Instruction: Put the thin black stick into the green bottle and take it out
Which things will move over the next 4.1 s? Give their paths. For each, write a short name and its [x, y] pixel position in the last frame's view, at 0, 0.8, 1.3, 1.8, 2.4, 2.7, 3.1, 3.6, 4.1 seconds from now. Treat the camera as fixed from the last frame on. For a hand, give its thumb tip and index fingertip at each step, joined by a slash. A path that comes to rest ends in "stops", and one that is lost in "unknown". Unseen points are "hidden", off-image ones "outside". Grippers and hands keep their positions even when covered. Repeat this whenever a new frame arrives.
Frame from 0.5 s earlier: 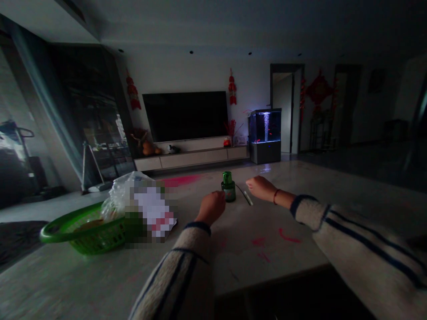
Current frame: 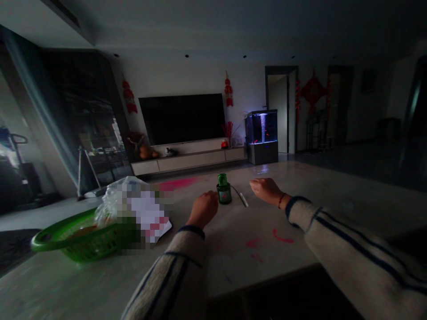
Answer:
left hand: [215, 199]/[216, 203] [217, 201]/[219, 203] [217, 201]/[219, 203] [217, 201]/[218, 203] [226, 198]/[218, 210] [213, 183]/[214, 207] [206, 183]/[219, 197] [203, 188]/[205, 195] [204, 190]/[207, 195]
right hand: [254, 186]/[254, 191] [252, 193]/[252, 197] [252, 193]/[252, 197] [251, 194]/[252, 198] [246, 197]/[252, 199] [248, 183]/[259, 199] [250, 177]/[254, 194] [217, 174]/[227, 162] unknown

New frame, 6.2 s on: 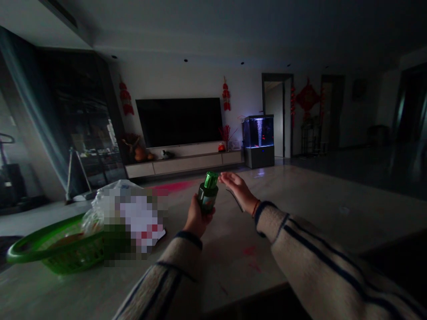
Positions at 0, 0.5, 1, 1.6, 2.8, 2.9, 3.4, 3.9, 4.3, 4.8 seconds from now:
green bottle: [207, 198] [212, 202] [214, 204] [214, 203] [212, 204] [212, 203] [215, 205] [215, 201] [211, 200] [219, 201]
shiny green bottle cap: [211, 180] [218, 185] [221, 185] [221, 185] [220, 184] [220, 184] [223, 187] [221, 180] [216, 180] [227, 183]
left hand: [198, 195]/[210, 198] [201, 199]/[211, 201] [205, 200]/[218, 204] [203, 199]/[217, 203] [199, 197]/[217, 202] [201, 199]/[216, 202] [205, 201]/[214, 203] [206, 201]/[219, 202] [202, 201]/[215, 202] [209, 200]/[221, 205]
right hand: [223, 178]/[222, 177] [220, 184]/[226, 185] [221, 188]/[220, 175] [218, 190]/[225, 172] [221, 186]/[224, 175] [223, 185]/[226, 175] [223, 184]/[223, 174] [224, 183]/[229, 175] [226, 182]/[226, 175] [222, 184]/[225, 175]

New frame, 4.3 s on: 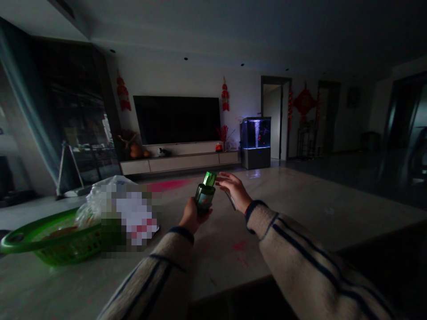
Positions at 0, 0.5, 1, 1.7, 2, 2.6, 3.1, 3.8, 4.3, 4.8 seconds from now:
shiny green bottle cap: [209, 180] [220, 182] [213, 181] [217, 184] [216, 183] [218, 184] [213, 181] [221, 185] [214, 182] [219, 184]

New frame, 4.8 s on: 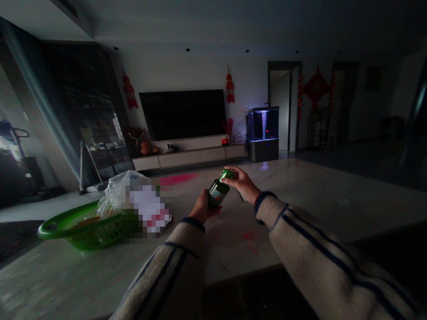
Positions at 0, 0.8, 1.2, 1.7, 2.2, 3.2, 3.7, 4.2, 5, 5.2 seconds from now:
right hand: [222, 180]/[225, 169] [222, 183]/[225, 169] [221, 182]/[224, 169] [225, 173]/[226, 169] [225, 177]/[227, 174] [226, 177]/[227, 166] [225, 179]/[225, 166] [224, 183]/[225, 168] [220, 193]/[223, 172] [221, 191]/[225, 170]

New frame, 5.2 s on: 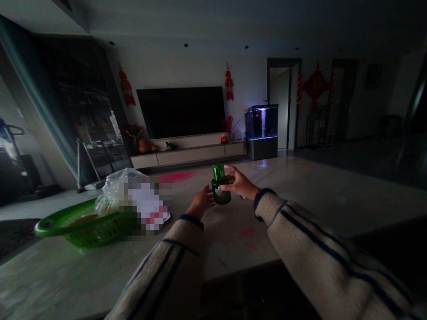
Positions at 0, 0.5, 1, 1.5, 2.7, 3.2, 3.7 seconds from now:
left hand: [209, 186]/[216, 189] [228, 198]/[222, 187] stops
right hand: [219, 189]/[223, 168] [220, 189]/[225, 169] [221, 179]/[225, 165] [219, 189]/[222, 175] [218, 192]/[222, 177] [217, 193]/[223, 178] [220, 181]/[223, 172]

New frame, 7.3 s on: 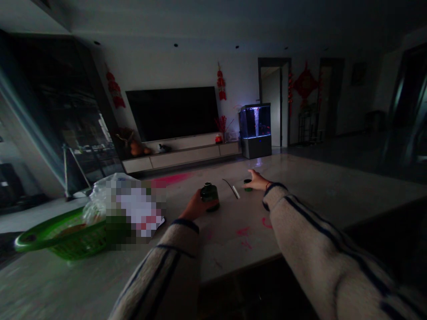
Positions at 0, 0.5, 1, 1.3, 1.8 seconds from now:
short white stick: [236, 192] [235, 190] [235, 188] [234, 190] [230, 178]
right hand: [243, 186]/[248, 170] [230, 193]/[233, 193] [238, 192]/[237, 191] [240, 192]/[237, 190] [229, 175]/[231, 169]

